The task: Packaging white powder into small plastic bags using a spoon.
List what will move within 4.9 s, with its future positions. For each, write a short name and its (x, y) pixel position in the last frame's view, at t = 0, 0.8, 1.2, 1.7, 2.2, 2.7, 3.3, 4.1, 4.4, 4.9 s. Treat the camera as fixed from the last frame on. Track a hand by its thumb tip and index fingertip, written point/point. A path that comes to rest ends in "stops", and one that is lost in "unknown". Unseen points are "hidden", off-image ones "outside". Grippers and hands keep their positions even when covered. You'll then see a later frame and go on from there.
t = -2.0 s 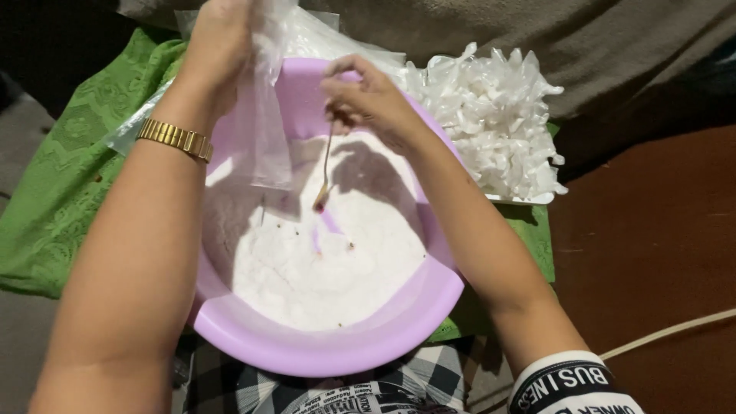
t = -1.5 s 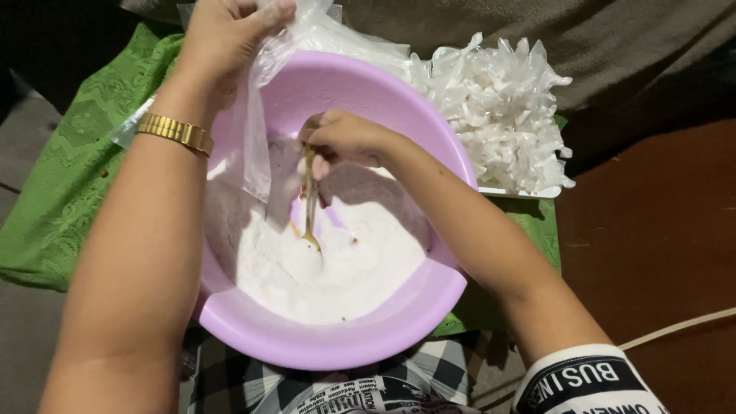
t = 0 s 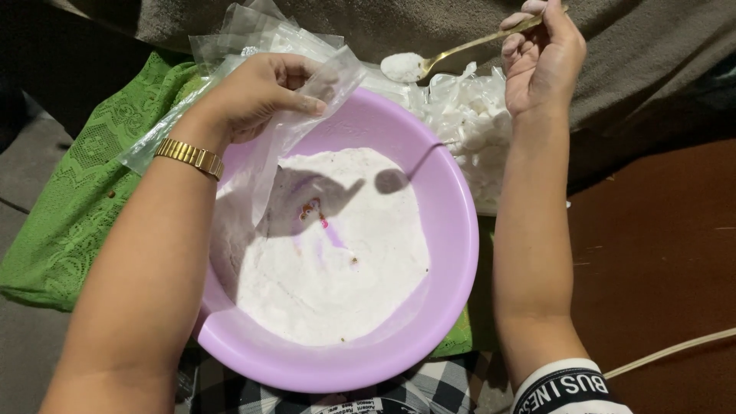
gold long-handled spoon: (466, 45) (455, 42) (445, 43) (445, 60) (444, 79) (443, 98) (368, 226) stops
small clear plastic bag: (287, 129) (296, 137) (300, 137) (324, 164) (324, 230) (333, 228) (351, 168) (360, 90) (378, 78) (321, 86)
left hand: (324, 115)/(331, 85) (327, 128)/(342, 112) (325, 132)/(350, 108) (337, 108)/(339, 112) (349, 156)/(351, 145) (324, 170)/(337, 173) (361, 97)/(357, 98) (373, 139)/(374, 95) (355, 126)/(366, 131) (310, 91)/(309, 76)
right hand: (541, 0)/(530, 10) outside/(525, 3) outside unknown

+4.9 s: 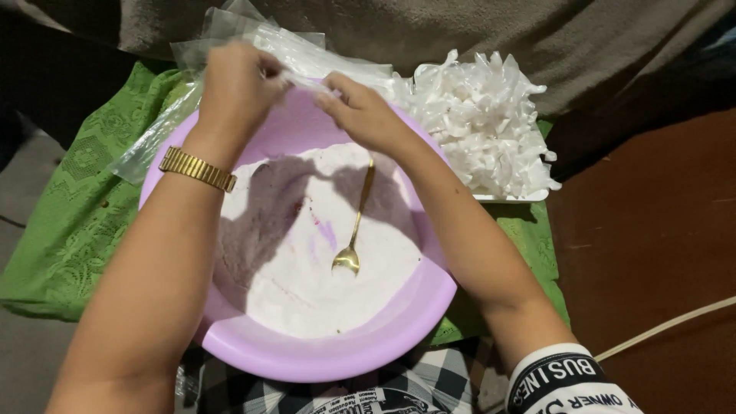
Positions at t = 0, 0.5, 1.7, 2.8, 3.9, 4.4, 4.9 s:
small clear plastic bag: (301, 80) (306, 75) (309, 56) (540, 42) hidden hidden hidden
small clear plastic bag: hidden hidden hidden hidden (305, 41) (274, 52) (284, 54)
left hand: (293, 87)/(291, 72) (312, 89)/(316, 72) (319, 69)/(323, 79) (296, 43)/outside (267, 29)/outside (266, 8)/(290, 46) (304, 50)/(284, 42)
right hand: (325, 100)/(320, 107) (330, 77)/(331, 68) (326, 77)/(330, 83) (555, 25)/(596, 3) (324, 40)/(324, 40) (297, 56)/(299, 68) (371, 27)/(367, 44)

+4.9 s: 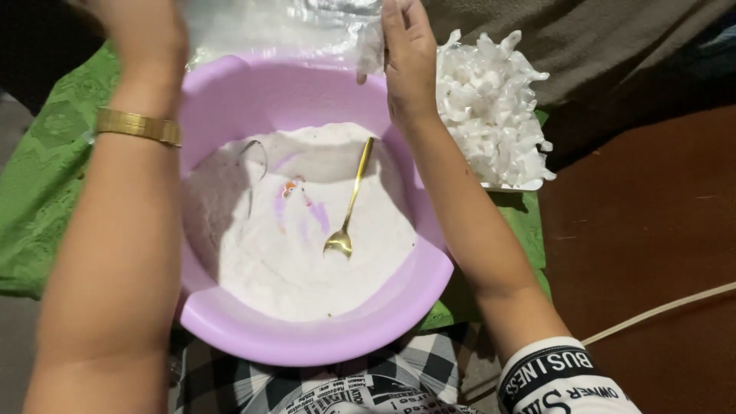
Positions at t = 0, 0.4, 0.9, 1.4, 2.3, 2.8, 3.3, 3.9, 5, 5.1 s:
gold long-handled spoon: (353, 198) (353, 198) (356, 199) (336, 164) (351, 166) (404, 76) (410, 66) (412, 63) outside outside
small clear plastic bag: (287, 29) (320, 70) (286, 89) (281, 96) (272, 105) (278, 136) (289, 134) (296, 145) (315, 139) (317, 127)
left hand: (308, 26)/(286, 16) (329, 73)/(320, 56) (306, 48)/(292, 9) (291, 15)/(295, 23) (307, 40)/(278, 74) (308, 121)/(303, 113) (320, 108)/(309, 123) (318, 116)/(315, 124) (327, 105)/(341, 89) (327, 76)/(338, 72)
right hand: (383, 5)/(377, 23) (355, 45)/(361, 35) (363, 154)/(377, 152) (332, 107)/(331, 106) (352, 85)/(348, 100) (473, 10)/(448, 27) (487, 7)/(456, 24) (492, 14)/(461, 27) outside outside

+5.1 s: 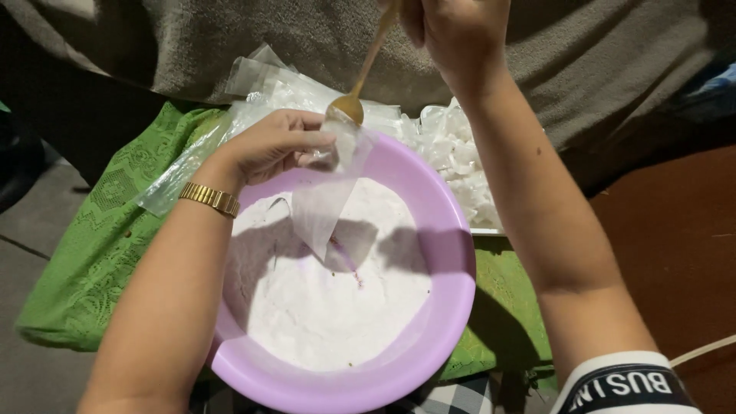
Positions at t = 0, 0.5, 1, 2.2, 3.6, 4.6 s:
gold long-handled spoon: (370, 61) (429, 83) (343, 246) stops
small clear plastic bag: (329, 184) (317, 157) (322, 145) (323, 136) (334, 116) (542, 79)
left hand: (337, 142)/(347, 136) (326, 107)/(326, 96) (332, 128)/(330, 79) (319, 115)/(318, 109) (335, 119)/(339, 123) (342, 119)/(305, 49)
right hand: (411, 2)/(405, 40) (360, 135)/(361, 128) (325, 124)/(334, 141) (317, 145)/(310, 147) (338, 120)/(342, 129) (578, 72)/(579, 72)

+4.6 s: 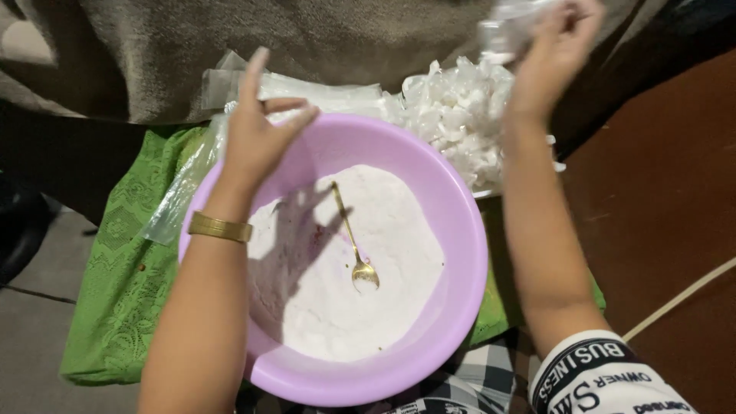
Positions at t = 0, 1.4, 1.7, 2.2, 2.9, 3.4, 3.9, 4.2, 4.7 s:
gold long-handled spoon: (352, 237) (352, 237) (352, 237) (352, 237) (352, 237) (352, 237) (352, 237) (345, 244) (331, 217)
small clear plastic bag: hidden (233, 57) (283, 104) (296, 114) (309, 154) (315, 129) (285, 146) (271, 165) (283, 161)
left hand: (318, 112)/(264, 48) (284, 151)/(246, 161) (295, 120)/(265, 93) (310, 134)/(288, 128) (323, 144)/(309, 155) (325, 133)/(312, 147) (303, 118)/(308, 130) (306, 127)/(299, 130) (305, 134)/(305, 130)
right hand: (551, 9)/(551, 9) (212, 39)/(222, 54) (273, 66)/(275, 69) (309, 108)/(314, 102) (338, 95)/(336, 88) (331, 95)/(341, 114) (332, 121)/(326, 142) (336, 190)/(330, 196) (307, 177)/(297, 171)

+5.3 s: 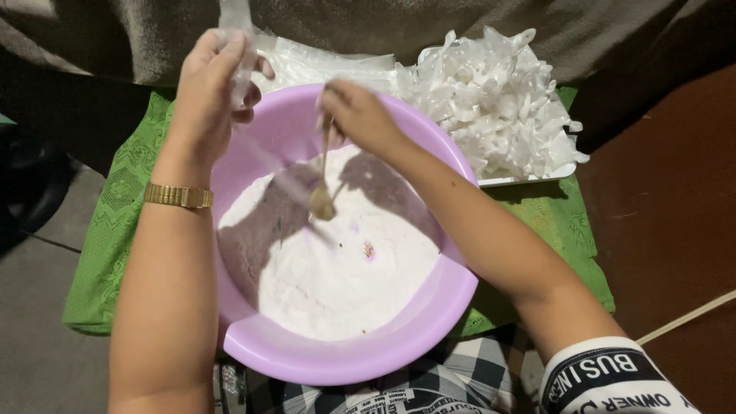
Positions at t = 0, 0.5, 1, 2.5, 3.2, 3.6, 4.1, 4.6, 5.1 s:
gold long-handled spoon: (324, 161) (325, 168) (400, 47) (350, 215) stops
small clear plastic bag: (244, 109) (260, 135) (255, 139) (275, 105) (331, 102) (344, 74) (277, 94) (294, 76) (321, 52)
left hand: (250, 36)/(254, 47) (298, 97)/(292, 88) (294, 103)/(296, 105) (269, 60)/(262, 48) (341, 114)/(347, 97) (334, 106)/(320, 137) (276, 66)/(276, 63) (298, 78)/(299, 78) (313, 81)/(307, 90)
right hand: (325, 101)/(320, 113) (333, 110)/(325, 118) outside/(458, 7) (310, 116)/(309, 79) (363, 42)/(352, 46) (374, 28)/outside (296, 111)/(285, 125) (309, 84)/(302, 81) (305, 75)/(311, 77)

